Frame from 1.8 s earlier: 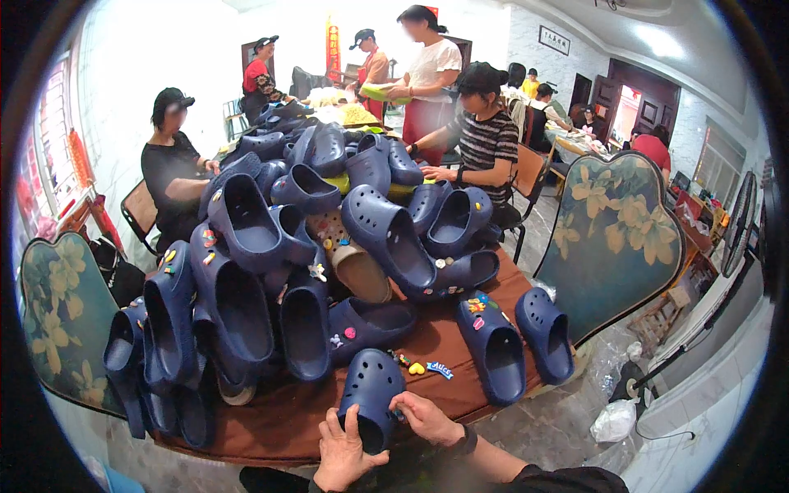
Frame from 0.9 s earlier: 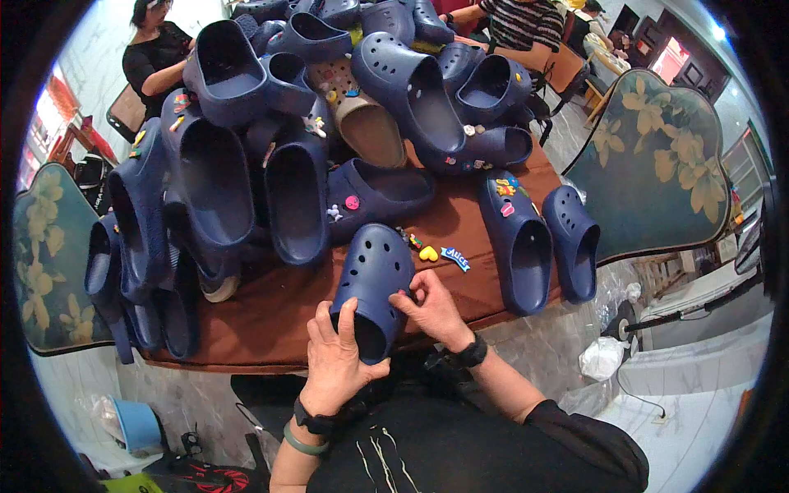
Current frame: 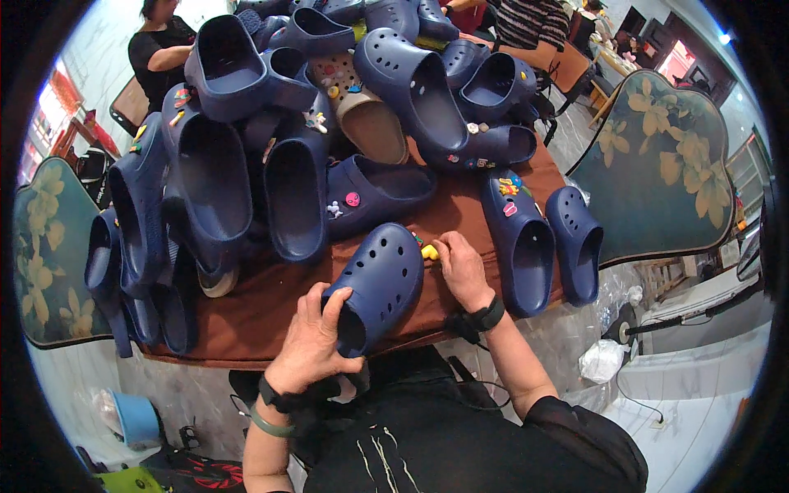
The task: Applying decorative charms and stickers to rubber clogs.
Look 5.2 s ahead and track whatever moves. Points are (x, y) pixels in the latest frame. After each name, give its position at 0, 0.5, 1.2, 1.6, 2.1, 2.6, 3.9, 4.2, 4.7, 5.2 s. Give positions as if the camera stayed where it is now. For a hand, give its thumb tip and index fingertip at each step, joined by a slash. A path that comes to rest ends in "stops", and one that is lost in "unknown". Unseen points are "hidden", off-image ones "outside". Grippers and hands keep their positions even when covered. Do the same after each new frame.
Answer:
navy clog with Alice banner: (374, 293) (357, 298) (359, 297) (357, 299) (351, 308) (349, 302) (358, 298) stops
blue Alice banner charm: (454, 257) (454, 257) (454, 257) (457, 251) (356, 267) (358, 272) (363, 260) stops
yellow heart charm: (429, 251) (428, 246) (448, 228) (440, 231) (440, 231) (440, 231) (387, 311) (386, 310) stops
left hand: (355, 359)/(344, 285) (373, 345)/(344, 291) (372, 341)/(342, 291) (374, 342)/(343, 292) (376, 341)/(345, 292) (376, 343)/(347, 293) (370, 342)/(339, 290) (372, 342)/(340, 290) (378, 335)/(338, 291) (381, 312)/(348, 286)
right hand: (436, 243)/(441, 241) (441, 253)/(433, 240) (458, 232)/(455, 224) (463, 259)/(463, 252) (377, 265)/(367, 258) (384, 285)/(375, 272) (396, 312)/(390, 297) (398, 304)/(396, 296) (388, 304)/(387, 299) (389, 308)/(390, 298)

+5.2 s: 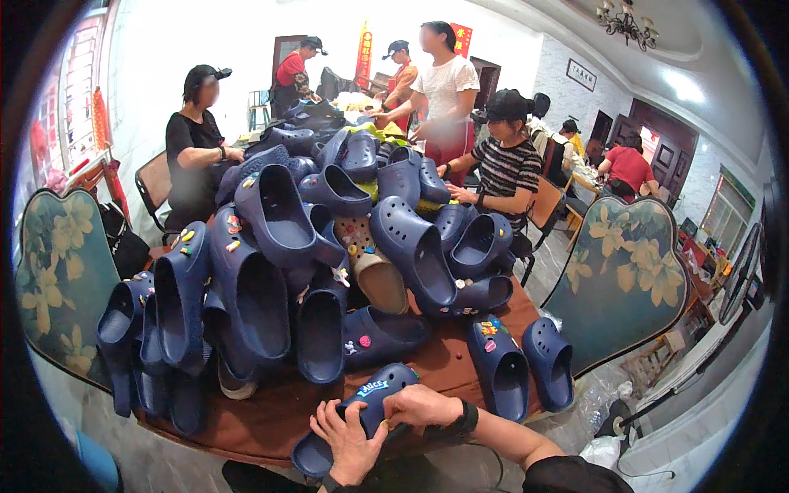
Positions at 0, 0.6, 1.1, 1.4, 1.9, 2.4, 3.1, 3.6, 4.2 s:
blue Alice banner charm: (372, 387) (369, 389) (368, 380) (368, 388) (369, 387) (370, 386) (361, 398) (364, 397) (367, 398)
yellow heart charm: (386, 423) (387, 420) (387, 417) (389, 424) (388, 423) (389, 421) (377, 436) stops
small round blue and pink charm: (459, 402) (459, 402) (459, 402) (444, 400) (417, 396) (405, 398) (397, 415) (400, 414) hidden
red, green and yellow charm: hidden hidden (416, 369) (416, 369) (416, 369) (416, 369) (408, 371) (393, 379) (385, 388)
left hand: (383, 428)/(358, 405) (378, 429)/(356, 407) (374, 422)/(352, 399) (375, 429)/(351, 405) (377, 429)/(354, 404) (381, 429)/(358, 404) (366, 445)/(344, 417) (371, 443)/(347, 417) (375, 445)/(354, 418)
right hand: (391, 424)/(392, 417) (382, 423)/(378, 416) (460, 376)/(459, 374) (453, 408)/(457, 400) (418, 402)/(419, 393) (413, 415)/(406, 405) (410, 379)/(409, 367) (399, 385)/(396, 376) (396, 408)/(390, 393)

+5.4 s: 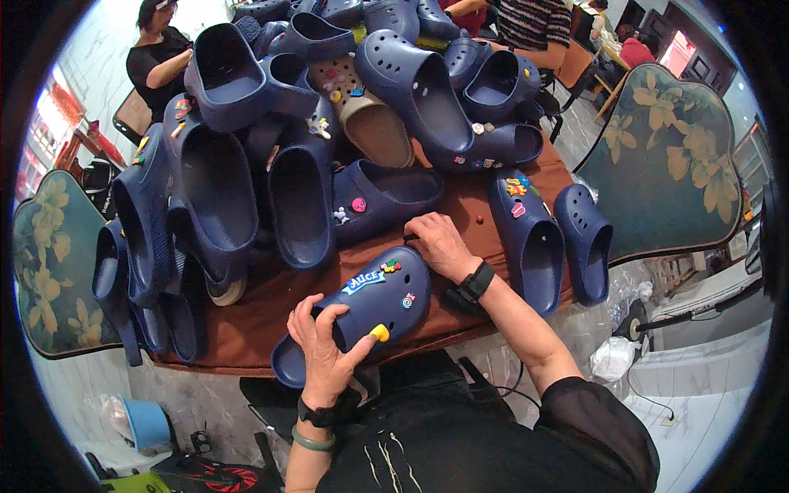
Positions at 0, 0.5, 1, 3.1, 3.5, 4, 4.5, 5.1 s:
blue Alice banner charm: (364, 280) (364, 280) (367, 278) (365, 281) (365, 278) (366, 277) (362, 277) (346, 262)
yellow heart charm: (380, 333) (380, 332) (382, 331) (381, 336) (381, 333) (383, 332) (379, 332) (378, 307)
small round blue and pink charm: (408, 299) (409, 300) (408, 299) (406, 301) (406, 297) (410, 299) (407, 295) (391, 265)
red, green and yellow charm: (391, 266) (391, 267) (392, 265) (390, 270) (390, 266) (393, 264) (389, 264) (365, 242)
brown bear charm: (409, 238) (409, 270) (409, 275) (408, 282) (409, 278) (408, 275) (406, 274) (383, 244)
left hand: (373, 341)/(343, 310) (375, 340)/(344, 309) (377, 339)/(348, 306) (381, 350)/(345, 306) (381, 349)/(345, 304) (379, 350)/(342, 302) (376, 351)/(337, 300) (302, 337)/(299, 334)
right hand: (412, 240)/(408, 229) (416, 280)/(413, 273) (421, 300)/(410, 282) (421, 299)/(406, 288) (428, 297)/(407, 282) (414, 308)/(408, 291) (398, 340)/(393, 325) (381, 359)/(391, 330)

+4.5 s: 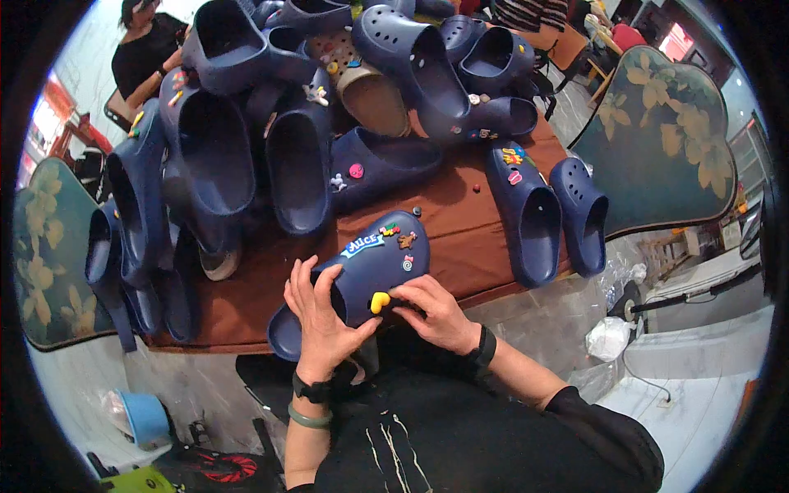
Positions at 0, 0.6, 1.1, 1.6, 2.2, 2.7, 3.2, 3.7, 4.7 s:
navy clog with Alice banner: (357, 279) (365, 276) (494, 242) (374, 256) (314, 287) (375, 230) (517, 191) (553, 209) (552, 191)
blue Alice banner charm: (362, 244) (355, 232) (492, 184) (343, 217) (272, 256) (336, 176) (513, 153) (532, 175) (536, 162)
yellow heart charm: (380, 301) (377, 278) (506, 247) (395, 241) (332, 273) (399, 222) (554, 178) hidden hidden
small round blue and pink charm: (408, 263) (390, 236) (527, 198) (381, 193) (316, 221) (398, 152) (534, 128) hidden hidden
red, green and yellow charm: (390, 230) (363, 212) (501, 165) (343, 184) (273, 217) (350, 138) (508, 120) hidden hidden
brown bear charm: (407, 240) (382, 215) (521, 172) (363, 175) (292, 205) (376, 130) (522, 114) hidden hidden
plain navy clog: (579, 214) (579, 214) (577, 209) (574, 220) (437, 264) (437, 264) (437, 264) (437, 264) (470, 211)
navy clog with orange and pink charms: (524, 212) (524, 212) (524, 212) (524, 212) (528, 207) (572, 185) (590, 200) stops
left hand: (376, 322)/(338, 268) (301, 310)/(297, 308) (418, 271)/(422, 245) (329, 317)/(316, 294) (296, 344)/(292, 322) (337, 298)/(343, 284) (507, 307)/(493, 245) (400, 319)/(400, 311) (378, 317)/(379, 305)
right hand: (399, 310)/(394, 294) (383, 330)/(392, 300) (558, 241)/(581, 231) (555, 294)/(565, 277) (506, 221)/(530, 226) (562, 200)/(569, 209) (535, 242)/(541, 210) (571, 235)/(570, 221) (510, 239)/(494, 221)

